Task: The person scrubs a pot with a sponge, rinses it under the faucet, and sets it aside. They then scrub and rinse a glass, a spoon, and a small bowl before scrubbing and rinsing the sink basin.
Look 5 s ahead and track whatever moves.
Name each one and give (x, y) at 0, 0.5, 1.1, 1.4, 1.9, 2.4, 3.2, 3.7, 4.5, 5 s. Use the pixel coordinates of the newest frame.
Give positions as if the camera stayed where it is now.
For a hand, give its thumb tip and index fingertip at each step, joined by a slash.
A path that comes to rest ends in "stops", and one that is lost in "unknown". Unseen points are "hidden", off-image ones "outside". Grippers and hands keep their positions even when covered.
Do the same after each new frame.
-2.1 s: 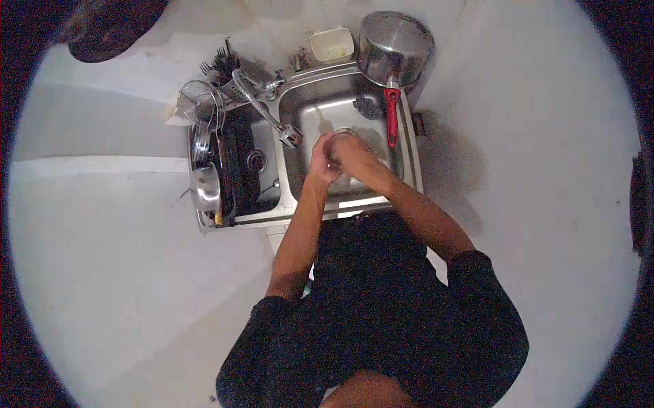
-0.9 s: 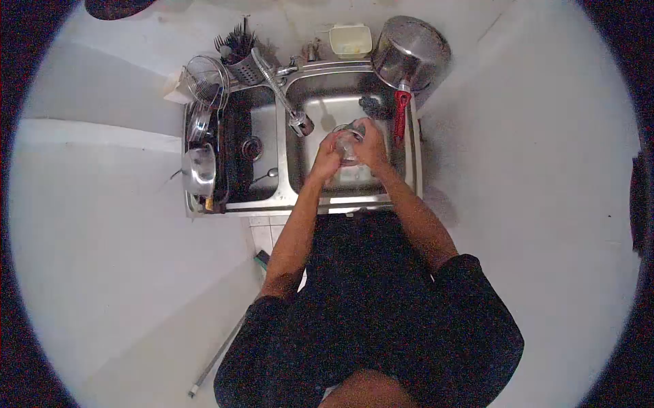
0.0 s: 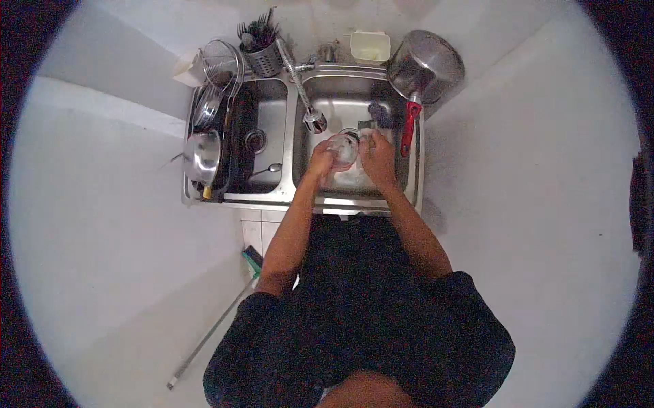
clear drinking glass: (342, 151) (346, 144) (344, 147) (335, 147) (322, 151) (330, 145) (335, 162) (336, 151) (331, 157) (331, 142)
green dish sponge: (366, 129) (339, 152) (345, 152) (364, 123) hidden hidden hidden (375, 158) (377, 168) (382, 169)
left hand: (339, 153)/(343, 140) (340, 136)/(351, 131) (340, 140)/(345, 137) (329, 149)/(330, 137) (315, 149)/(320, 142) (324, 146)/(329, 140) (333, 165)/(327, 156) (346, 152)/(339, 144) (332, 149)/(337, 153) (333, 139)/(338, 138)
right hand: (361, 143)/(364, 134) (343, 154)/(340, 144) (343, 157)/(342, 149) (358, 118)/(356, 110) (316, 76)/(305, 53) (320, 80)/(314, 67) (351, 123)/(343, 110) (376, 154)/(370, 143) (379, 163)/(374, 152) (385, 166)/(378, 155)

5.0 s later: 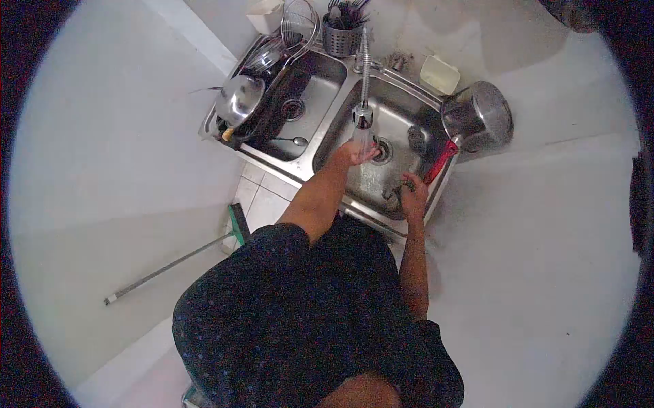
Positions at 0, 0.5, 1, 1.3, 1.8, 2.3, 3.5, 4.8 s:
clear drinking glass: (363, 143) (355, 156) (364, 158) (363, 155) (357, 161) (358, 165) (363, 162) (353, 167)
left hand: (367, 141)/(372, 142) (349, 140)/(362, 156) (356, 143)/(369, 150) (356, 142)/(370, 147) (358, 145)/(364, 151) (361, 150)/(366, 157) (370, 158)/(371, 157) (352, 172)/(351, 166)

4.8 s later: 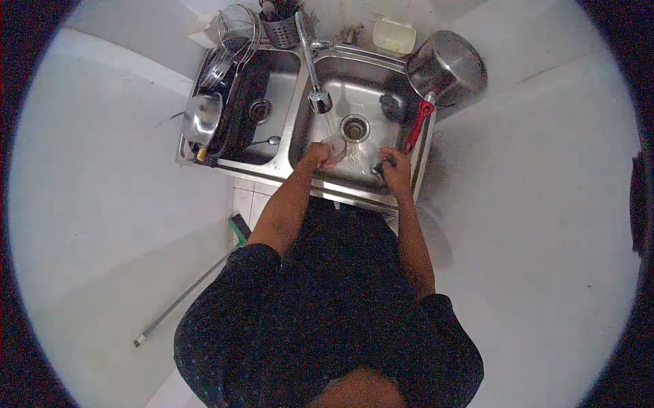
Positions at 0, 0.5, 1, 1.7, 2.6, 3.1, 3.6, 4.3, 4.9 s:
clear drinking glass: (333, 151) (320, 146) (321, 138) (331, 139) (329, 139) (338, 144) (316, 130) (330, 142) (315, 137)
left hand: (333, 156)/(331, 151) (325, 143)/(318, 139) (324, 141)/(314, 133) (337, 142)/(336, 136) (323, 133)/(339, 134) (326, 131)/(339, 135) (323, 131)/(314, 124) (324, 134)/(334, 135) (327, 146)/(315, 127)

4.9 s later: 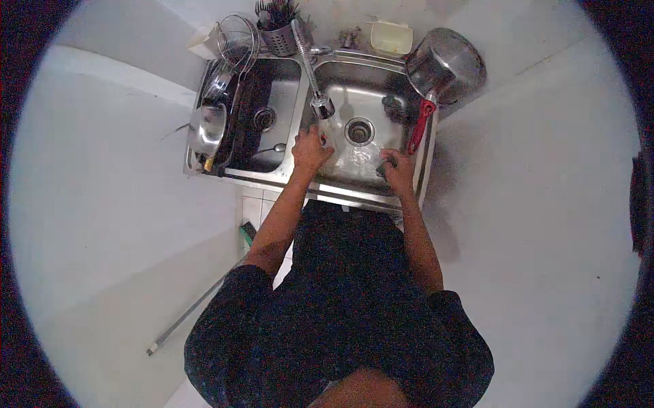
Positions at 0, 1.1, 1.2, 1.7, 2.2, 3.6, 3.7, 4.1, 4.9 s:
clear drinking glass: (319, 142) (333, 142) (329, 144) (309, 138) (285, 130) (229, 141) (229, 143) hidden hidden
green dish sponge: (384, 167) (385, 166) (384, 163) (346, 81) (343, 56) (349, 58) (354, 63) (374, 100) (372, 142)
left hand: (331, 151)/(318, 132) (327, 129)/(338, 135) (331, 132)/(330, 136) (322, 138)/(308, 135) (293, 123)/(288, 125) (236, 147)/(217, 136) (235, 146)/(216, 137) (234, 141)/(220, 143) (262, 148)/(252, 139)
right hand: (386, 162)/(384, 153) (389, 160)/(385, 149) (386, 153)/(383, 146) (346, 74)/(338, 66) (335, 47)/(334, 39) (352, 50)/(346, 38) (357, 55)/(353, 42) (369, 97)/(371, 84) (372, 136)/(372, 128)

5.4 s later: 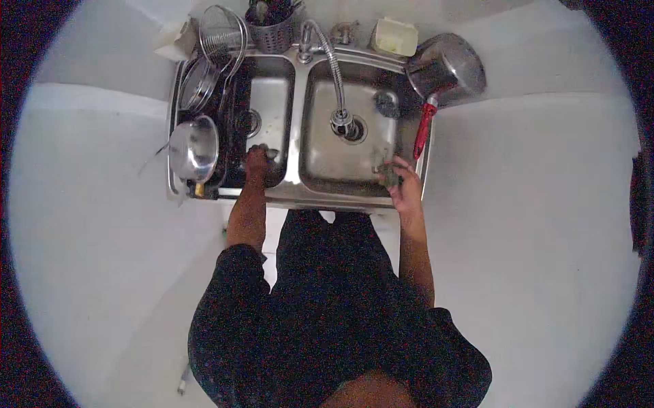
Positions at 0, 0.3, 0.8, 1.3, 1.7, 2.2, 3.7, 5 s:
green dish sponge: (390, 173) (391, 157) (352, 58) hidden hidden hidden (389, 142) (382, 152)
metal spoon: (267, 153) (267, 148) (283, 137) (335, 138) (343, 149) (340, 156) (367, 158) (377, 152)
left hand: (270, 157)/(266, 152) (270, 156)/(267, 149) (288, 144)/(292, 140) (330, 122)/(336, 122) (339, 140)/(348, 141) (344, 159)/(351, 157) (368, 163)/(375, 160) (379, 151)/(375, 153)
right hand: (397, 167)/(394, 157) (399, 150)/(397, 140) (350, 61)/(348, 41) (341, 66)/(342, 60) (350, 83)/(342, 74) (339, 61)/(335, 44) (399, 129)/(400, 125) (379, 153)/(382, 148)

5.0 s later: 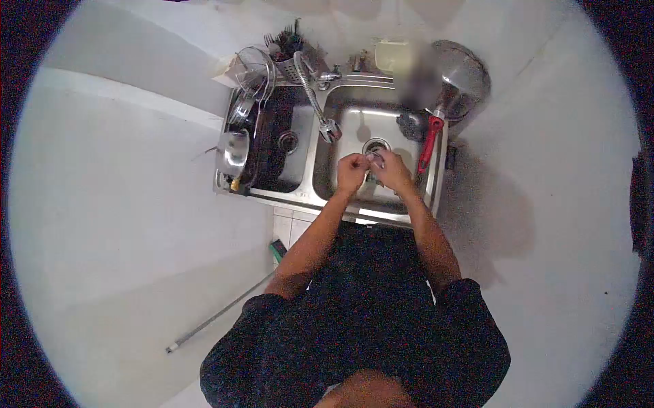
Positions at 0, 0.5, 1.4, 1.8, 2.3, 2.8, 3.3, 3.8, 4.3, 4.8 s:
green dish sponge: (376, 161) (373, 178) (376, 163) (357, 160) (357, 151) (363, 150) (358, 155) (351, 164) (362, 130) hidden
metal spoon: (369, 159) (367, 159) (350, 163) (350, 174) (345, 169) (354, 171) (351, 165) (346, 158) (332, 156) (346, 172)
left hand: (369, 158)/(368, 161) (366, 150)/(368, 157) (348, 156)/(354, 159) (354, 166)/(356, 172) (351, 166)/(353, 174) (351, 164)/(349, 159) (348, 165)/(345, 152) (346, 151)/(348, 152) (335, 150)/(336, 150) (345, 160)/(349, 158)
right hand: (371, 161)/(377, 158) (372, 164)/(370, 167) (373, 165)/(375, 153) (357, 160)/(359, 155) (357, 151)/(357, 147) (358, 146)/(363, 142) (359, 149)/(362, 147) (347, 159)/(350, 159) (356, 120)/(367, 122) (332, 82)/(336, 68)

